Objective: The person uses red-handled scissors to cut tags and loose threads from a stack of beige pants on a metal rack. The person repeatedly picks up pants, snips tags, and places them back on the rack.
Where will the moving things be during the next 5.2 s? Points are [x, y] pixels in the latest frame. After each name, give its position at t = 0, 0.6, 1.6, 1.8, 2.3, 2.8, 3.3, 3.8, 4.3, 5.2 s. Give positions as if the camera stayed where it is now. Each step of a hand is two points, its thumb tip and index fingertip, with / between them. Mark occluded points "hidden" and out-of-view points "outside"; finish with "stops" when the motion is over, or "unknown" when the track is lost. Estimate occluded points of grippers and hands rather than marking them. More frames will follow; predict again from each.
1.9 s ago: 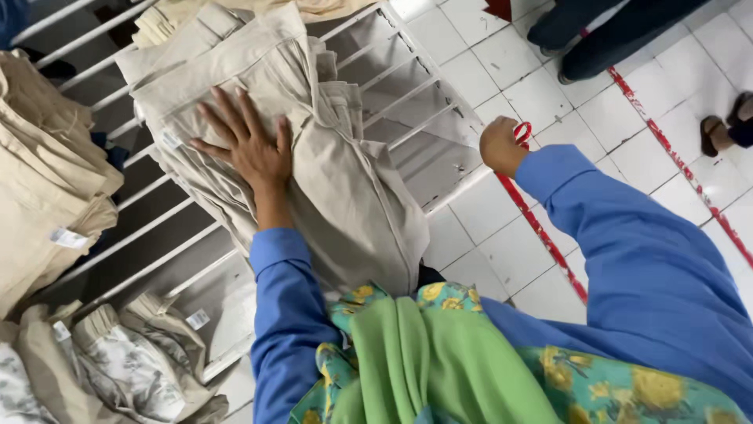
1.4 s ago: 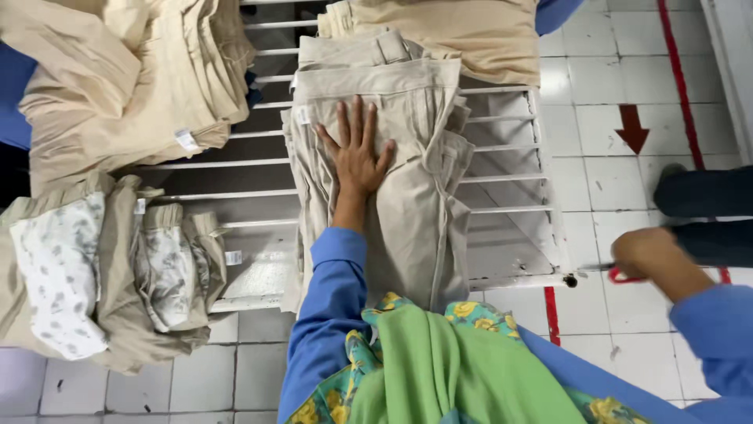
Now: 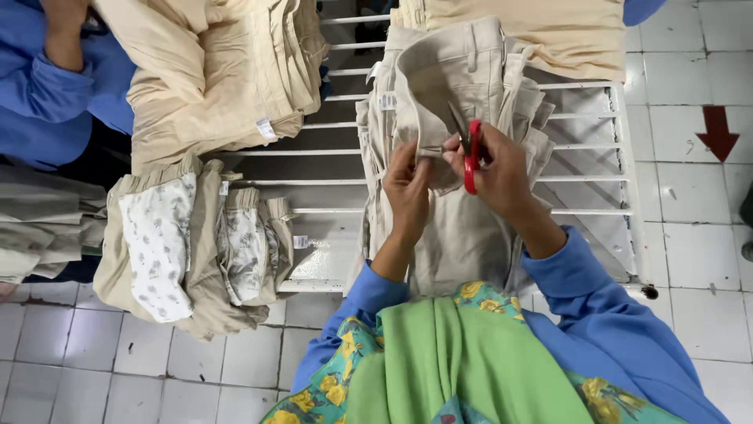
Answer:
red-handled scissors: [468, 141] [492, 125] [508, 133] [447, 165] [476, 112] [461, 159] [492, 140] [486, 133] [470, 119] [496, 104]
light beige pants: [453, 159] [457, 166] [463, 176] [444, 176] [454, 174] [446, 180] [457, 178] [457, 181] [450, 169] [456, 176]
left hand: [428, 156]/[421, 136] [452, 164]/[457, 151] [443, 172]/[448, 136] [396, 155]/[418, 165] [417, 170]/[412, 151] [412, 158]/[419, 146] [406, 147]/[422, 117] [405, 159]/[415, 133] [421, 97]/[423, 74] [451, 149]/[458, 139]
right hand: [445, 156]/[461, 154] [462, 145]/[474, 139] [503, 148]/[550, 141] [428, 190]/[439, 171] [453, 123]/[467, 120] [446, 160]/[455, 154] [490, 151]/[517, 125] [462, 164]/[517, 142] [449, 129]/[457, 130] [463, 132]/[474, 120]

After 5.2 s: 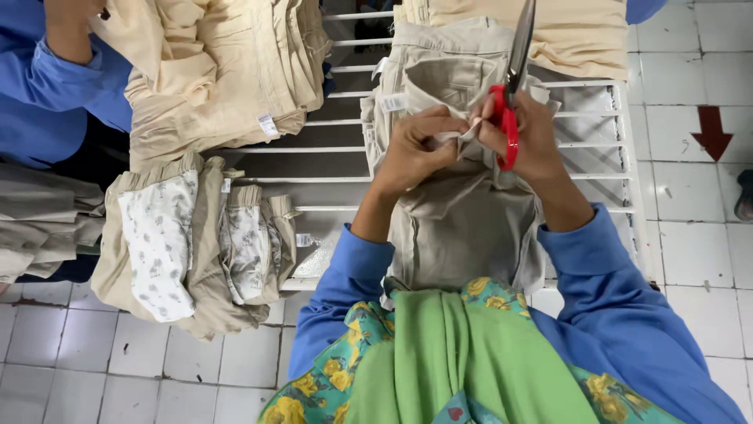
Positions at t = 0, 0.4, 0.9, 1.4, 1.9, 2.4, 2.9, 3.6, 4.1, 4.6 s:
red-handled scissors: [509, 97] [533, 124] [520, 128] [464, 166] [462, 162] [522, 158] [517, 168] [439, 167] [438, 124] [442, 147]
light beige pants: [461, 171] [459, 173] [456, 179] [437, 194] [444, 198] [452, 198] [454, 205] [431, 201] [432, 196] [437, 206]
left hand: [461, 143]/[468, 133] [442, 118]/[463, 98] [438, 148]/[452, 130] [414, 175]/[414, 163] [423, 168]/[424, 152] [439, 174]/[453, 146] [449, 189]/[461, 167] [395, 163]/[369, 143] [393, 145]/[394, 136] [416, 137]/[415, 123]
right hand: [472, 126]/[484, 114] [508, 153]/[563, 111] [495, 156]/[556, 132] [432, 173]/[447, 167] [452, 174]/[464, 164] [498, 180]/[519, 139] [500, 191]/[566, 156] [417, 194]/[432, 156] [420, 133]/[426, 124] [420, 160]/[429, 150]

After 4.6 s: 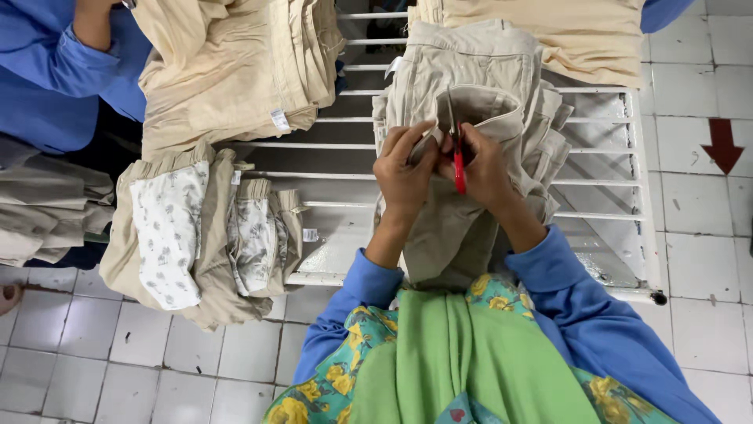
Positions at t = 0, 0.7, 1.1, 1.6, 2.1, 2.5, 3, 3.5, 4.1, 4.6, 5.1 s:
red-handled scissors: [456, 147] [533, 131] [535, 132] [532, 137] [548, 118] [567, 106] [520, 148] [553, 132] [585, 144] [543, 38] [470, 176]
light beige pants: [449, 206] [465, 194] [463, 198] [467, 202] [469, 191] [480, 195] [481, 214] [490, 205] [490, 201] [458, 259] [480, 271]
light beige pants: [465, 61] [465, 61] [465, 61] [465, 61] [465, 61] [465, 61] [465, 61] [465, 61] [465, 61] [472, 123] [466, 115]
left hand: [431, 137]/[431, 123] [448, 129]/[466, 119] [446, 138]/[455, 119] [456, 152]/[465, 134] [450, 143]/[453, 119] [490, 147]/[505, 133] [491, 137]/[500, 125] [474, 132]/[484, 120] [484, 170]/[502, 145] [368, 312]/[412, 309] [447, 149]/[429, 117]
right hand: [433, 160]/[443, 150] [512, 164]/[557, 121] [517, 164]/[575, 119] [512, 155]/[575, 127] [535, 136]/[562, 138] [533, 135]/[551, 119] [499, 162]/[522, 139] [528, 152]/[564, 128] [570, 151]/[622, 161] [524, 53]/[529, 40] [453, 182]/[462, 169]

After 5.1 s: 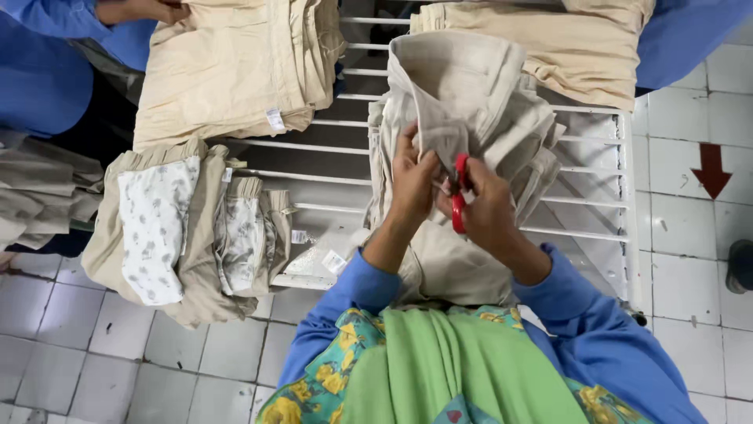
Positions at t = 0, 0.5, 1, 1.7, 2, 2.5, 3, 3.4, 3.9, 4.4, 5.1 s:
red-handled scissors: [458, 188] [478, 179] [510, 160] [530, 152] [436, 175] [495, 141] [486, 157] [514, 156] [530, 158] [480, 154] [472, 182]
light beige pants: [453, 130] [463, 148] [466, 162] [455, 172] [441, 169] [448, 192] [444, 206] [451, 201] [445, 208] [441, 211] [434, 213]
left hand: [438, 159]/[422, 127] [443, 154]/[441, 138] [453, 165]/[460, 148] [454, 165]/[468, 140] [430, 129]/[408, 100] [424, 161]/[435, 152] [443, 178]/[451, 170] [431, 143]/[442, 125] [440, 165]/[450, 142] [431, 178]/[446, 149] [440, 167]/[459, 154]
right hand: [441, 192]/[450, 180] [460, 177]/[476, 163] [472, 164]/[491, 147] [504, 173]/[538, 156] [409, 191]/[430, 172] [469, 136]/[483, 138] [460, 173]/[470, 164] [487, 179]/[531, 152] [503, 182]/[564, 180] [463, 173]/[476, 158] [450, 196]/[461, 183]

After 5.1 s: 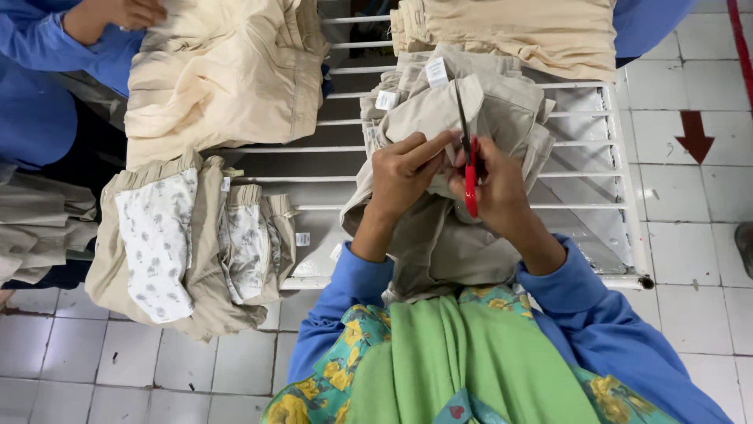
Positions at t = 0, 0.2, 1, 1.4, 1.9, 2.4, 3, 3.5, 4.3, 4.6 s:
red-handled scissors: [468, 159] [494, 137] [500, 140] [450, 114] [470, 120] [478, 113] [492, 134] [457, 81] [446, 126] [480, 105]
light beige pants: [438, 188] [439, 190] [440, 194] [434, 193] [424, 189] [439, 198] [443, 194] [427, 184] [430, 204] [438, 197]
left hand: [436, 148]/[454, 132] [445, 165]/[458, 160] [435, 150]/[450, 137] [406, 150]/[406, 164] [412, 136]/[411, 120] [437, 158]/[442, 147] [425, 150]/[434, 131] [381, 147]/[373, 144] [424, 126]/[426, 112] [431, 141]/[438, 127]
right hand: [448, 176]/[458, 162] [463, 153]/[474, 145] [489, 146]/[532, 134] [440, 138]/[445, 129] [433, 130]/[454, 125] [444, 143]/[453, 135] [479, 144]/[529, 122] [453, 103]/[451, 84] [429, 148]/[443, 132] [446, 134]/[455, 123]

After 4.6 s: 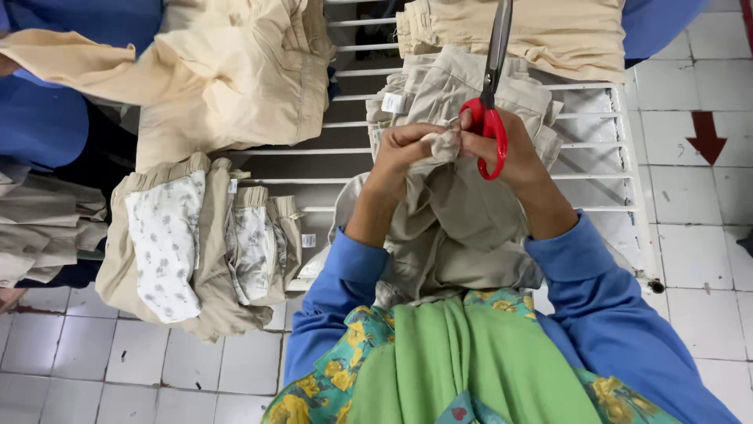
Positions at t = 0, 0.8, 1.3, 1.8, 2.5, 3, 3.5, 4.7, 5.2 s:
red-handled scissors: [487, 108] [531, 133] [530, 133] [461, 142] [505, 131] [506, 148] [570, 90] [456, 151] [491, 130]
light beige pants: [445, 200] [456, 196] [458, 193] [427, 205] [450, 203] [448, 211] [417, 234] [415, 247] [415, 247]
light beige pants: [471, 88] [471, 88] [471, 88] [471, 88] [471, 88] [471, 88] [471, 88] [449, 121] [453, 135]
left hand: [437, 144]/[445, 130] [440, 143]/[442, 110] [475, 143]/[494, 134] [450, 136]/[451, 122] [429, 141]/[442, 128] [435, 159]/[444, 142] [369, 279]/[399, 268] [430, 151]/[429, 136] [448, 170]/[454, 155]
right hand: [453, 137]/[462, 126] [498, 158]/[559, 142] [511, 158]/[518, 142] [466, 166]/[473, 150] [485, 159]/[500, 117] [489, 171]/[548, 137] [556, 105]/[557, 92] [442, 166]/[451, 158] [463, 157]/[473, 147]

